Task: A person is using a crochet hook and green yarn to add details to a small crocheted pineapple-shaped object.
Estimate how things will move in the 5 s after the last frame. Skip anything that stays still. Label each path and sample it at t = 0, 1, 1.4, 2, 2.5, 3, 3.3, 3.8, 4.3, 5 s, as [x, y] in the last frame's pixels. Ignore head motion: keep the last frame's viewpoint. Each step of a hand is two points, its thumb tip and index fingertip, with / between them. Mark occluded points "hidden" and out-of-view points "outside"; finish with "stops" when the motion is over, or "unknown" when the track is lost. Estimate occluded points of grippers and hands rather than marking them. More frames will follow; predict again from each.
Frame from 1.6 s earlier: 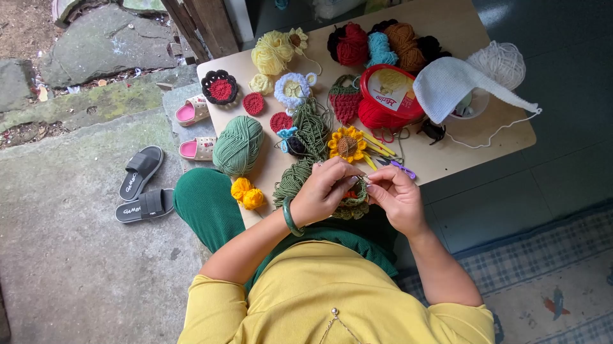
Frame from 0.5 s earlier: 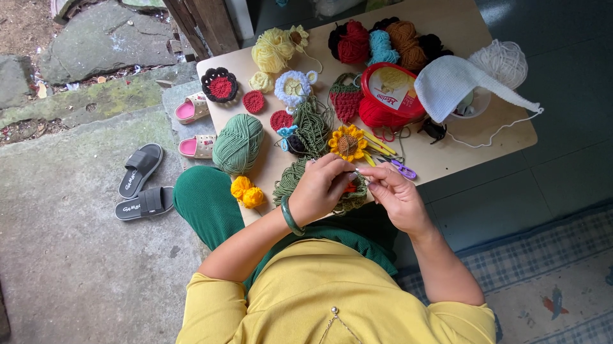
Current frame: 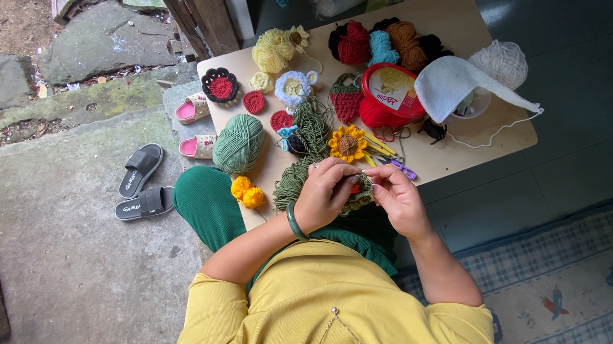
yellow crochet hook: hidden hidden [380, 173] hidden hidden [406, 181] [406, 181] [406, 183] [406, 182] hidden
right hand: [373, 185]/[365, 171] [371, 192]/[367, 177] [383, 175]/[374, 161] [366, 173]/[356, 170] [377, 171]/[368, 168] [370, 178]/[367, 175] [369, 180]/[365, 178] [370, 179]/[365, 179] [368, 182]/[365, 182] [370, 184]/[370, 183]

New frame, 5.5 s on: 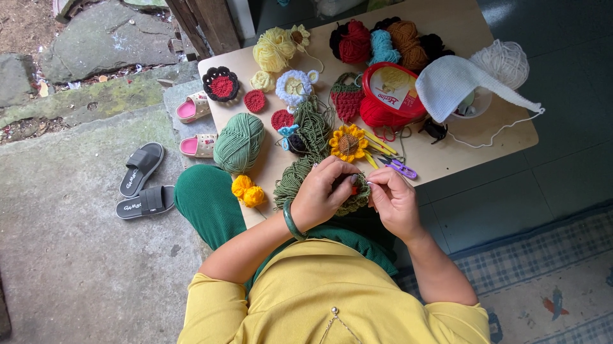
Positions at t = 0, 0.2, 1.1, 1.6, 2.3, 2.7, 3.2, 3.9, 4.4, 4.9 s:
crocheted pineapple with green top: [354, 194] [354, 194] [354, 193] [347, 200] [348, 197] [348, 195] [344, 186] [344, 188] stops
yellow crochet hook: hidden hidden [385, 175] [374, 185] [375, 189] [373, 192] [379, 175] [368, 191] stops
left hand: [353, 177]/[358, 172] [354, 178]/[358, 172] [352, 179]/[358, 171] [348, 185]/[352, 170] [350, 180]/[353, 168] [343, 187]/[352, 181] [343, 175]/[344, 159] [344, 176]/[344, 157] [343, 176]/[342, 160] [343, 172]/[347, 163]
right hand: [373, 182]/[369, 182] [373, 182]/[369, 182] [377, 179]/[367, 164] [358, 186]/[357, 192] [350, 186]/[357, 180] [357, 182]/[356, 179] [379, 180]/[379, 166] [358, 188]/[349, 169] [363, 186]/[352, 171] [359, 181]/[353, 167]

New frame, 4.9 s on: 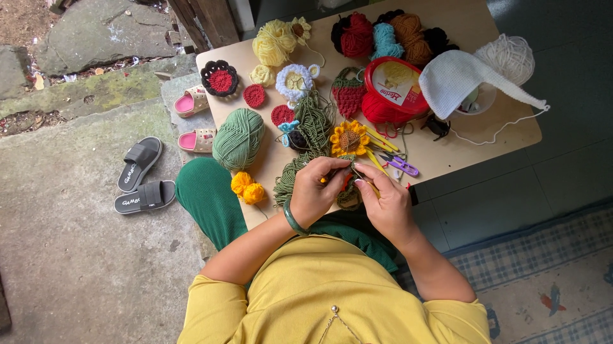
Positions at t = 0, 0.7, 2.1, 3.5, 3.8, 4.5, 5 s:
yellow crochet hook: [374, 189] [373, 187] [388, 188] [377, 178] [392, 176] [374, 177] [373, 181]
left hand: [345, 169]/[349, 160] [346, 175]/[348, 166] [349, 181]/[356, 173] [342, 174]/[342, 173] [343, 177]/[346, 177] [341, 172]/[343, 169] [342, 177]/[344, 171]
right hand: [361, 178]/[355, 164] [362, 176]/[364, 164] [374, 185]/[375, 155] [353, 181]/[351, 168] [355, 180]/[351, 177] [358, 179]/[354, 171] [352, 176]/[348, 173]

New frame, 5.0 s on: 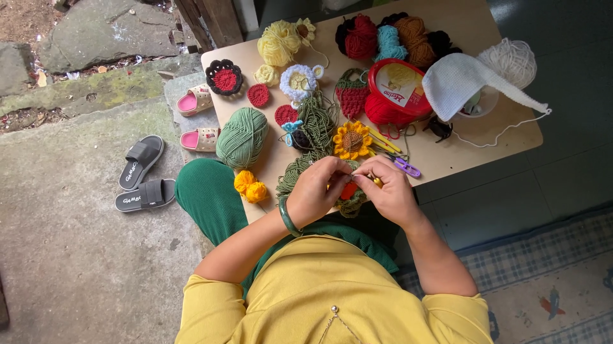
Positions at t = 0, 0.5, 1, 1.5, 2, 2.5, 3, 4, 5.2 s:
crocheted pineapple with green top: [349, 195] [346, 194] [348, 193] [346, 194] [347, 196] [345, 196] [347, 190] [347, 177] [347, 196]
yellow crochet hook: [377, 181] [377, 182] [375, 179] [374, 181] [376, 184] [378, 185] [385, 174] [375, 185] [379, 167]
left hand: [346, 176]/[348, 170] [340, 179]/[342, 169] [345, 178]/[347, 179] [347, 177]/[345, 180] [349, 179]/[349, 180] [349, 178]/[349, 180] [348, 175]/[351, 173] [333, 181]/[340, 163] [357, 212]/[364, 172]
right hand: [356, 176]/[352, 172] [354, 178]/[352, 174] [359, 170]/[355, 168] [354, 178]/[347, 174] [360, 171]/[357, 171] [354, 177]/[353, 170] [373, 169]/[361, 157] [364, 171]/[354, 175] [379, 158]/[366, 139]

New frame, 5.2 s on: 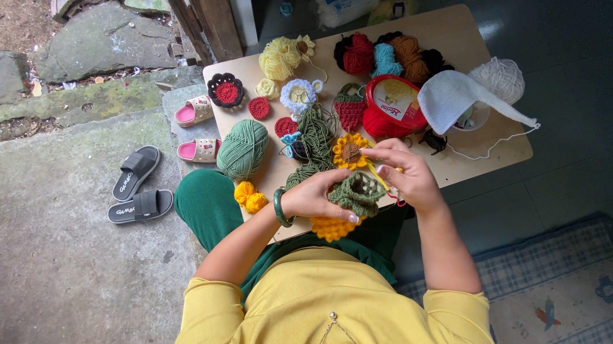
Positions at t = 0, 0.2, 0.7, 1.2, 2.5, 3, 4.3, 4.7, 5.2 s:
crocheted pineapple with green top: [347, 205] [346, 215] [340, 190] [351, 194] [332, 163] [331, 158] [327, 156] [328, 160] [330, 162]
yellow crochet hook: [377, 177] [383, 173] [371, 169] hidden [369, 161] [366, 146] stops
left hand: [356, 221]/[363, 181] [353, 225]/[362, 184] [355, 188]/[344, 159] [349, 191]/[348, 180] [329, 166]/[330, 144] [330, 150]/[331, 137] [327, 154]/[329, 132] [330, 163]/[332, 137] [334, 174]/[337, 134]
right hand: [377, 168]/[365, 149] [357, 180]/[353, 178] [361, 184]/[361, 151] [362, 185]/[357, 182] [344, 166]/[344, 141] [342, 155]/[339, 129] [330, 149]/[335, 136] [334, 155]/[337, 149] [340, 155]/[345, 151]

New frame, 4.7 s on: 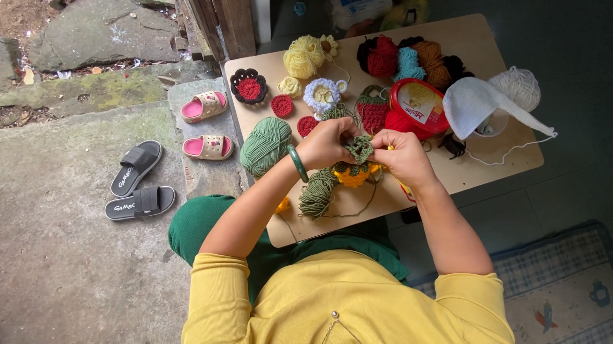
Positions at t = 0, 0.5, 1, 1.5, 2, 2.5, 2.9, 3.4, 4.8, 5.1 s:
crocheted pineapple with green top: [355, 161] [358, 163] [354, 165] [369, 168] [368, 170] [372, 152] [319, 112] [249, 93] [370, 147] [370, 147]
yellow crochet hook: [391, 148] [391, 148] [394, 152] [408, 163] [411, 162] [414, 144] [449, 155] [459, 162] hidden [507, 143]
short scrap of green yarn: hidden hidden hidden hidden hidden hidden hidden hidden [483, 147] [516, 80]
left hand: [357, 164]/[359, 138] [365, 175]/[368, 136] [355, 155]/[356, 143] [360, 167]/[374, 152] [376, 158]/[372, 160] [385, 184]/[380, 150] [301, 102]/[304, 95] [185, 98]/[174, 70] [463, 157]/[470, 140] [478, 76]/[502, 64]
right hand: [363, 156]/[365, 150] [366, 157]/[371, 153] [368, 152]/[366, 149] [376, 162]/[381, 150] [382, 155]/[385, 144] [391, 143]/[392, 123] [426, 151]/[435, 142] [456, 166]/[445, 155] [462, 141]/[467, 136] [407, 185]/[411, 188]

